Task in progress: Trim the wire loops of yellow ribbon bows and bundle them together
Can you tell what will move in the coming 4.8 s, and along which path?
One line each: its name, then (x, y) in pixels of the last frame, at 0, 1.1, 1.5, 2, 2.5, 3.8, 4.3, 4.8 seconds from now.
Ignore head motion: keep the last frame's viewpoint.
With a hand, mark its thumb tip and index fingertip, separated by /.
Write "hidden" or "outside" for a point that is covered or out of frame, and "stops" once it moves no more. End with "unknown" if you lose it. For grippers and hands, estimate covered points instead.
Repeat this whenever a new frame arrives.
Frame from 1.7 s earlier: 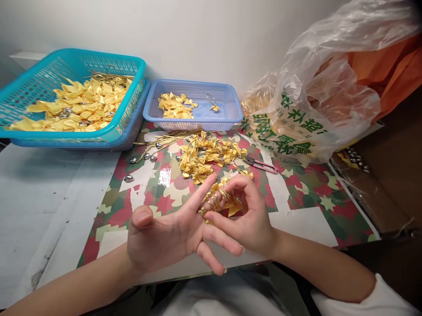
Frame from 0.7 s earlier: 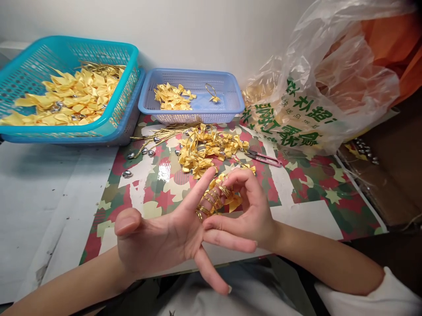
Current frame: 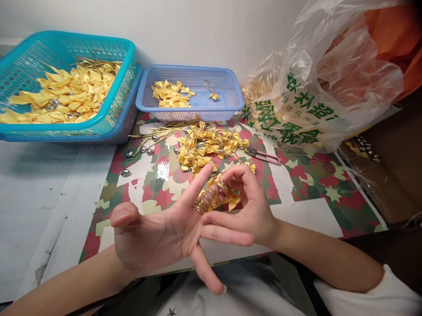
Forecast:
left hand: (126, 219)/(216, 167) (120, 223)/(216, 168) (127, 228)/(218, 167) (131, 235)/(220, 167) (138, 231)/(221, 167) stops
right hand: (200, 218)/(226, 186) (212, 206)/(228, 188) (214, 204)/(229, 187) (215, 203)/(228, 188) (216, 202)/(227, 188) (226, 194)/(233, 186) (229, 194)/(235, 186) (234, 189)/(235, 185)

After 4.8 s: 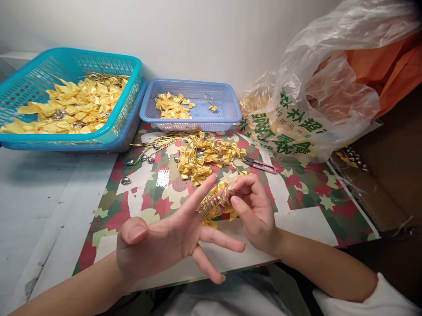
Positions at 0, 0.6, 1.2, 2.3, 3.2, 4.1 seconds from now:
bundle of yellow ribbon bows with gold loops: (217, 202) (219, 200) (211, 207) hidden (166, 173) (168, 186)
yellow ribbon bow with gold loop: hidden hidden hidden hidden (225, 183) (205, 201)
left hand: (145, 239)/(218, 176) (187, 226)/(213, 180) (196, 225)/(211, 176) unknown
right hand: (233, 198)/(234, 194) (236, 191)/(238, 190) (230, 217)/(218, 213) (249, 175)/(243, 175) (234, 184)/(233, 190) (235, 187)/(233, 181)

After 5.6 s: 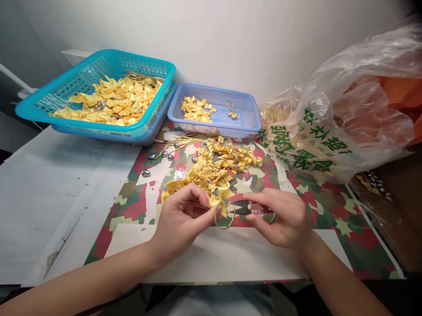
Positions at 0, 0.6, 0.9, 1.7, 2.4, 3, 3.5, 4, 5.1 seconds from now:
bundle of yellow ribbon bows with gold loops: (185, 186) (183, 187) (182, 186) (182, 188) (183, 186) (185, 187) (185, 186) (196, 193) (228, 219)
pink-handled thread snips: (251, 207) (243, 211) (243, 212) (239, 212) (244, 206) (244, 207) (247, 207) (267, 214) (250, 177)
yellow ribbon bow with gold loop: (221, 202) (221, 203) (221, 202) (220, 204) (220, 205) (222, 209) (222, 207) (233, 214) hidden
left hand: (219, 207)/(204, 210) (218, 210)/(203, 216) (217, 210)/(201, 216) (218, 208)/(202, 216) (218, 211)/(205, 219) (217, 213)/(205, 225) (217, 211)/(206, 221) (227, 217)/(219, 212) (215, 207)/(216, 206)
right hand: (246, 216)/(242, 202) (237, 215)/(239, 201) (238, 215)/(241, 202) (240, 216)/(236, 207) (240, 209)/(235, 200) (237, 211)/(233, 206) (241, 207)/(239, 208) (242, 210)/(244, 216) (236, 179)/(247, 183)

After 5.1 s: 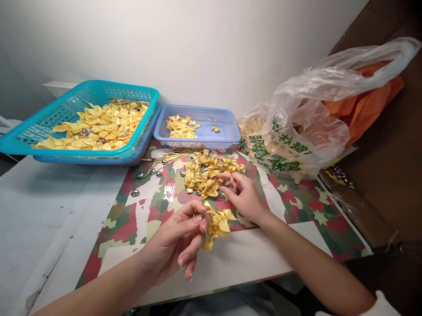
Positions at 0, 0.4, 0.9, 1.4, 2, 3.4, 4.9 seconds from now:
bundle of yellow ribbon bows with gold loops: (214, 223) (188, 202) (169, 202) (180, 204) (174, 201) (170, 203) (168, 203)
pink-handled thread snips: (235, 183) (246, 179) (269, 181) (263, 189) (227, 211) (227, 212) (224, 210)
yellow ribbon bow with gold loop: hidden (216, 185) (221, 195) (219, 206) (200, 208) (203, 206) (212, 202)
left hand: (202, 214)/(203, 213) (196, 210)/(195, 205) (208, 212)/(203, 194) (215, 212)/(212, 199) (211, 208)/(206, 208) (210, 210)/(200, 207) (208, 213)/(208, 201)
right hand: (223, 187)/(232, 189) (225, 182)/(243, 189) (232, 189)/(258, 195) (227, 201)/(253, 203) (221, 222)/(229, 219) (222, 213)/(227, 208) (224, 215)/(233, 227)

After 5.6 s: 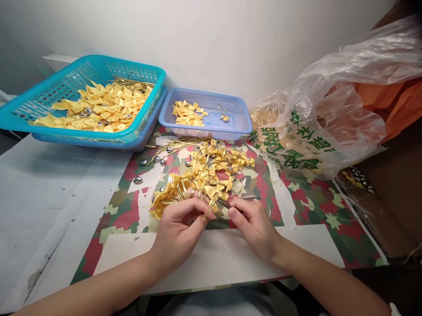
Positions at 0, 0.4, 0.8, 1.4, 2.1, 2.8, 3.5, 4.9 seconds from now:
bundle of yellow ribbon bows with gold loops: (173, 193) (175, 195) (174, 202) (174, 201) (176, 199) (175, 201) (174, 196) (181, 170)
pink-handled thread snips: (228, 205) (236, 206) (229, 209) (235, 214) (234, 211) (235, 214) (235, 207) (274, 173)
yellow ribbon bow with gold loop: (212, 196) (214, 200) (214, 204) (212, 209) (210, 206) (211, 209) (211, 196) hidden
left hand: (210, 210)/(213, 224) (210, 218)/(214, 237) (209, 228)/(217, 244) (211, 224)/(216, 241) (209, 221)/(213, 237) (209, 224)/(215, 242) (209, 217)/(210, 229) (174, 149)/(167, 146)
right hand: (227, 209)/(241, 224) (239, 211)/(246, 226) (230, 211)/(242, 227) (228, 221)/(246, 227) (228, 215)/(246, 226) (228, 217)/(243, 229) (228, 209)/(242, 222) (249, 182)/(271, 183)

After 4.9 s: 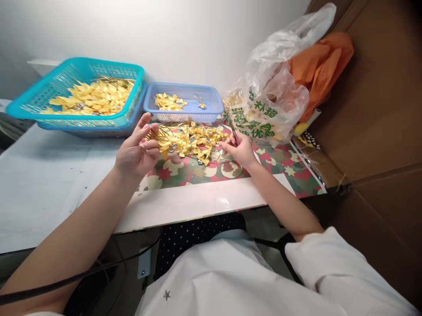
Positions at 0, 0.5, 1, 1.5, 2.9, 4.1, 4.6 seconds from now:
bundle of yellow ribbon bows with gold loops: (165, 140) (170, 140) (147, 151) (157, 149) stops
pink-handled thread snips: (234, 134) (229, 142) (229, 140) (219, 144) (207, 163) (208, 164) (213, 156)
yellow ribbon bow with gold loop: (205, 155) (203, 152) (201, 147) (195, 156) stops
left hand: (157, 124)/(151, 122) (152, 138)/(153, 121) (192, 167)/(190, 146) (191, 159)/(195, 157) stops
right hand: (217, 143)/(235, 144) (215, 148)/(229, 150) (210, 150)/(228, 156) (208, 153)/(220, 161) (202, 167)/(207, 161) (203, 166)/(210, 167) (208, 157)/(213, 165)

